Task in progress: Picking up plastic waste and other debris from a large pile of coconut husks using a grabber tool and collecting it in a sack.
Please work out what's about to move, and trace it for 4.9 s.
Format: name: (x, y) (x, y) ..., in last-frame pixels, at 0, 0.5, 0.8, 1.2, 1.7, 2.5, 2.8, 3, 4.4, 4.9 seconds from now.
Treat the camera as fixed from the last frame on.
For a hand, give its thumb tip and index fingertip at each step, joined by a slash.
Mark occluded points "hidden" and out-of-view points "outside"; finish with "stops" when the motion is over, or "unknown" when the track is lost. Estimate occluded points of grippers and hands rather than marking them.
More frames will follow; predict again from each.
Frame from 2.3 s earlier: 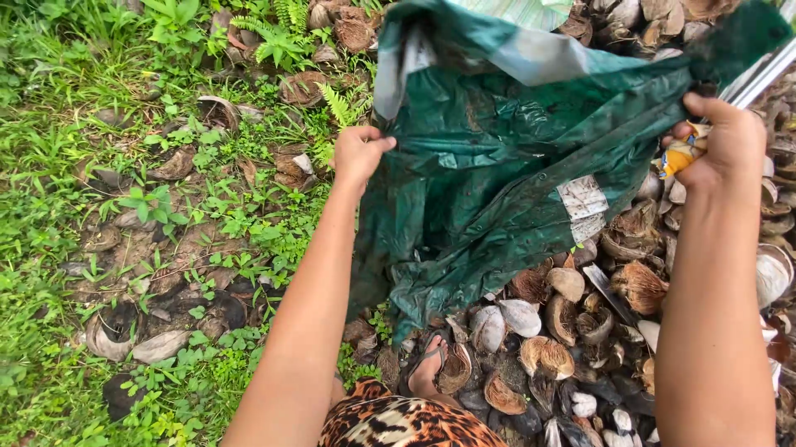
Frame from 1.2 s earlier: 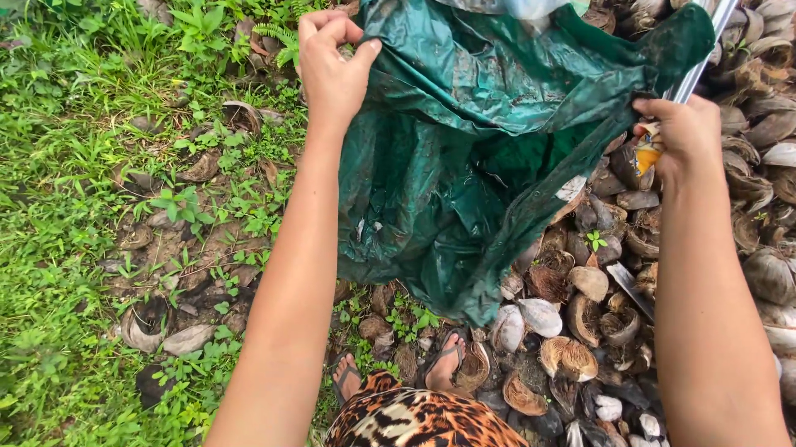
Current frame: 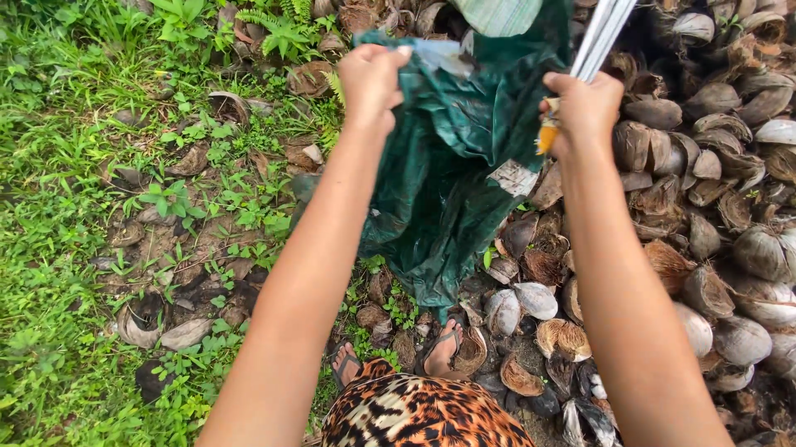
dark green plastic sheet: (454, 155) (410, 154) (416, 145) (463, 138) (458, 166) (416, 131) (413, 135) (403, 134) (318, 131) (368, 171)
metal tongs with yellow end: (595, 47) (543, 10) outside outside (575, 7) (615, 22) (574, 33) (552, 39) (557, 87) (634, 58)
left hand: (403, 48)/(394, 54) (519, 62)/(510, 69) (534, 69)/(531, 61) (455, 130)/(393, 67) (447, 65)/(417, 39) (319, 58)/(307, 51) (330, 53)/(332, 55) (352, 26)/(360, 31) (216, 40)/(225, 43) (264, 109)/(262, 110)
right hand: (546, 78)/(558, 81) (493, 111)/(490, 110) (520, 93)/(511, 91) (546, 44)/(537, 33) (524, 60)/(544, 46) (593, 43)/(614, 34) (583, 17)/(596, 11) (541, 70)/(558, 57) (522, 173)/(533, 163) (601, 135)/(613, 119)

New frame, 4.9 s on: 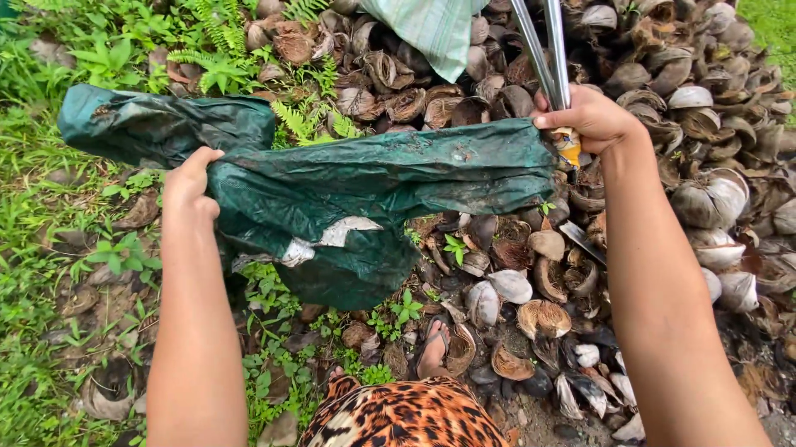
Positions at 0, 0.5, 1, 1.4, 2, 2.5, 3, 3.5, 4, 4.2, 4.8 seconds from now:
dark green plastic sheet: (330, 192) (323, 189) (334, 211) (335, 184) (325, 169) (346, 261) (292, 226) (277, 216) (335, 183) (367, 128) outside
metal tongs with yellow end: (550, 56) (472, 63) (393, 106) (433, 68) (361, 129) (415, 149) (446, 142) (471, 173) (501, 173) (502, 136) (509, 60)
left hand: (214, 148)/(212, 149) (287, 127)/(299, 131) (354, 109)/(369, 127) (267, 229)/(182, 176) (308, 201)/(279, 188) (279, 179)/(282, 175) (215, 187)/(225, 180) (205, 187)/(206, 180) (284, 139)/(280, 136) (319, 83)/(315, 82) outside
right hand: (536, 127)/(543, 111) (439, 149)/(452, 149) (345, 190)/(351, 177) (377, 118)/(386, 122) (342, 95)/(358, 107) (398, 143)/(394, 152) (430, 175)/(434, 181) (448, 213)/(450, 217) (487, 196)/(488, 202) (490, 155)/(490, 163) (498, 83)/(497, 89)

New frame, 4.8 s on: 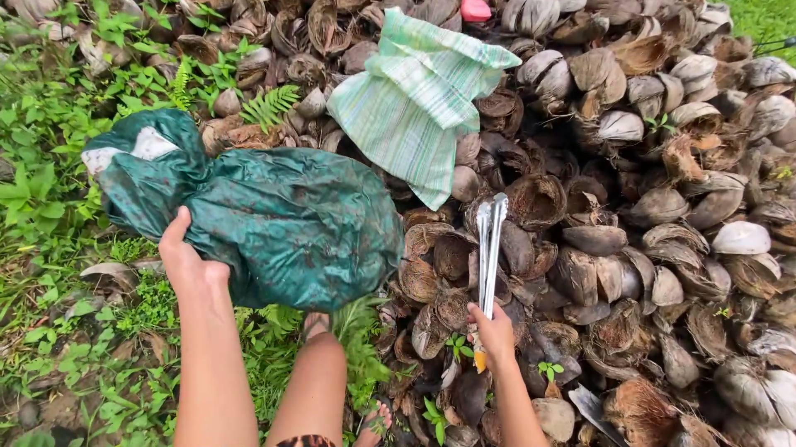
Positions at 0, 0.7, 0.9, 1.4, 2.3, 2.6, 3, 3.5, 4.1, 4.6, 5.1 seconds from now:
dark green plastic sheet: (267, 221) (305, 138) (295, 80) outside (462, 101) (461, 112) (464, 103) (414, 111) (401, 129) (411, 123) (378, 135)
metal tongs with yellow end: (489, 267) (522, 105) (532, 79) (561, 43) (539, 100) (529, 126) (527, 119) (450, 125) (432, 139) (410, 120) (382, 117)
pale green striped woven sack: (420, 102) (420, 102) (420, 102) (420, 102) (388, 130) (385, 135) (385, 153) (370, 132) (377, 125) (373, 110) (352, 79)
left hand: (189, 207)/(199, 195) (247, 103)/(254, 103) (240, 41)/(251, 42) outside (464, 125)/(460, 107) (424, 96)/(398, 104) (424, 129)/(401, 138) (399, 98)/(390, 98) (363, 63)/(369, 58) (389, 65)/(396, 63) (363, 44)/(361, 35)
right hand: (471, 305)/(472, 305) (490, 141)/(495, 149) (502, 113)/(502, 123) (522, 52)/(524, 77) (508, 134)/(516, 133) (516, 152)/(524, 160) (544, 128)/(555, 147) (464, 130)/(478, 144) (444, 148)/(457, 161) (418, 127)/(429, 140) (390, 132)/(396, 140)

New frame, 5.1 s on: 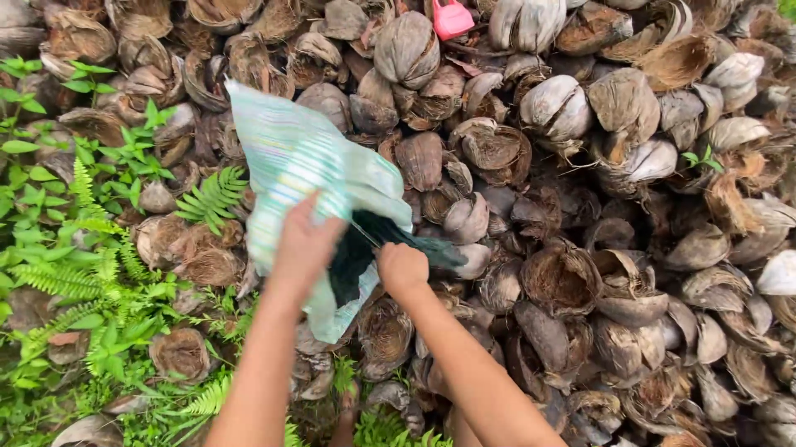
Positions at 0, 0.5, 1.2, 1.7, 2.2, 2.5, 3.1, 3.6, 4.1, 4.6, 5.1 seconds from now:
dark green plastic sheet: (367, 248) (351, 249) (328, 260) (378, 248) (328, 278) (310, 293) (402, 193) (383, 250) (388, 258) (387, 267) (406, 267)
metal tongs with yellow end: (371, 241) (497, 259) (346, 277) (348, 273) (349, 269) (384, 279) (462, 215) (483, 277) (428, 264) (390, 312) (398, 274)
pale green striped woven sack: (317, 186) (310, 205) (296, 216) (259, 228) (253, 248) (265, 250) (307, 235) (375, 268) (396, 261) (384, 272) (385, 276)
left hand: (336, 223)/(328, 192) (292, 203)/(273, 187) (271, 238)/(253, 231) (278, 287)/(267, 272) (253, 289)/(200, 240) (273, 272)/(267, 268) (172, 98)/(190, 100) (276, 276)/(267, 294) (302, 243)/(291, 245) (277, 272)/(272, 267) (348, 248)/(333, 231)
right hand: (385, 263)/(395, 267) (498, 305)/(507, 290) (363, 303)/(372, 298) (314, 257)/(317, 238) (358, 283)/(368, 272) (413, 309)/(419, 298) (510, 306)/(532, 265) (488, 302)/(504, 286) (452, 292)/(466, 293) (424, 326)/(433, 317) (425, 285)/(436, 283)

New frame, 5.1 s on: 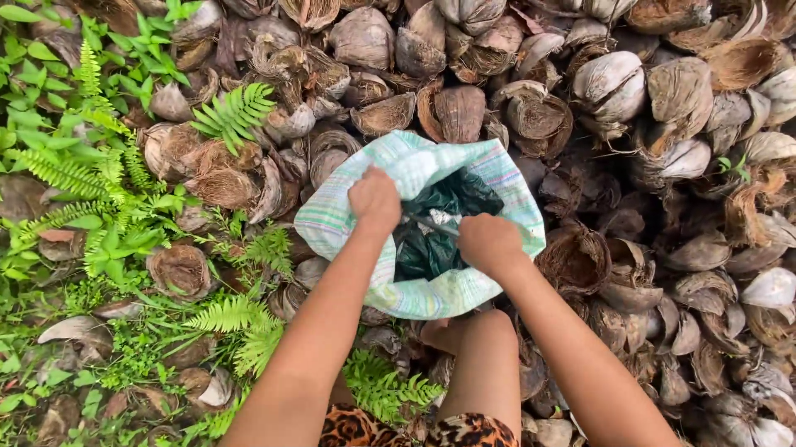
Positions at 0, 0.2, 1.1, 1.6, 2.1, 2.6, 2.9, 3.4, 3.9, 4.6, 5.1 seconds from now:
dark green plastic sheet: (442, 221) (437, 224) (446, 250) (462, 206) (432, 52) (442, 75) stops
metal tongs with yellow end: (438, 226) (428, 226) (482, 238) (629, 185) (730, 77) (625, 90) (622, 87) (677, 114) (754, 120) (742, 128) (745, 123)
pale green striped woven sack: (417, 226) (418, 231) (443, 238) (442, 206) (413, 74) (398, 101) stops
left hand: (388, 192)/(374, 172) (388, 195)/(385, 186) (404, 206)/(399, 195) (358, 96)/(370, 88) (358, 46)/(362, 28) (476, 100)/(424, 89) (664, 99)/(639, 101) (685, 125)/(653, 170) (726, 141)/(684, 195) (719, 145)/(679, 203) (702, 138)/(677, 191)
right hand: (464, 240)/(473, 241) (436, 236)/(442, 241) (512, 258)/(518, 250) (724, 197)/(702, 203) (739, 146)/(726, 135) (657, 158)/(653, 148) (638, 184)/(627, 165) outside outside outside outside

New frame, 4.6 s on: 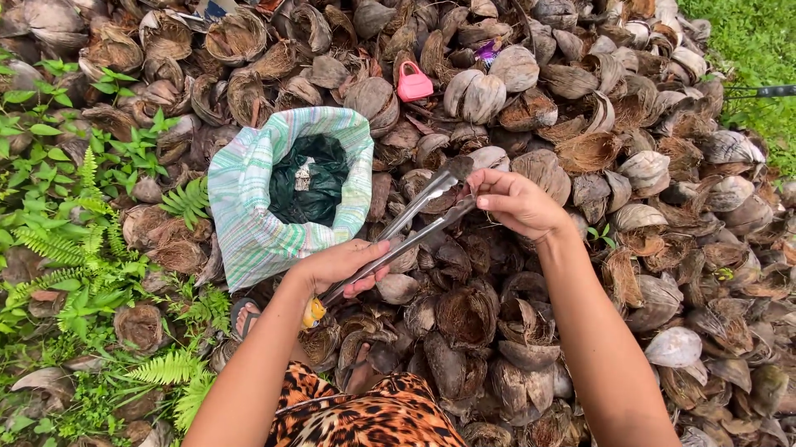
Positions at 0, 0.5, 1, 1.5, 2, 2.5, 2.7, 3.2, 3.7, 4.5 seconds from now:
metal tongs with yellow end: (404, 233) (409, 230) (414, 211) (419, 233) (382, 218) (342, 176) (345, 183) (346, 198) (381, 212) (390, 198)
left hand: (388, 245)/(379, 281) (393, 238)/(384, 272) (408, 228)/(397, 257) (402, 247)/(374, 271) (402, 220)/(395, 251) (331, 181)/(351, 192) (340, 185)/(356, 190) (322, 170)/(352, 161) (352, 170)/(372, 190) (355, 150)/(381, 182)
right hand: (479, 203)/(468, 185) (473, 184)/(480, 169) (493, 173)/(496, 149) (498, 186)/(487, 177) (495, 139)/(500, 121) (368, 258)/(372, 246) (372, 257)/(374, 251) (381, 231)/(384, 204) (387, 200)/(376, 207) (394, 193)/(387, 188)

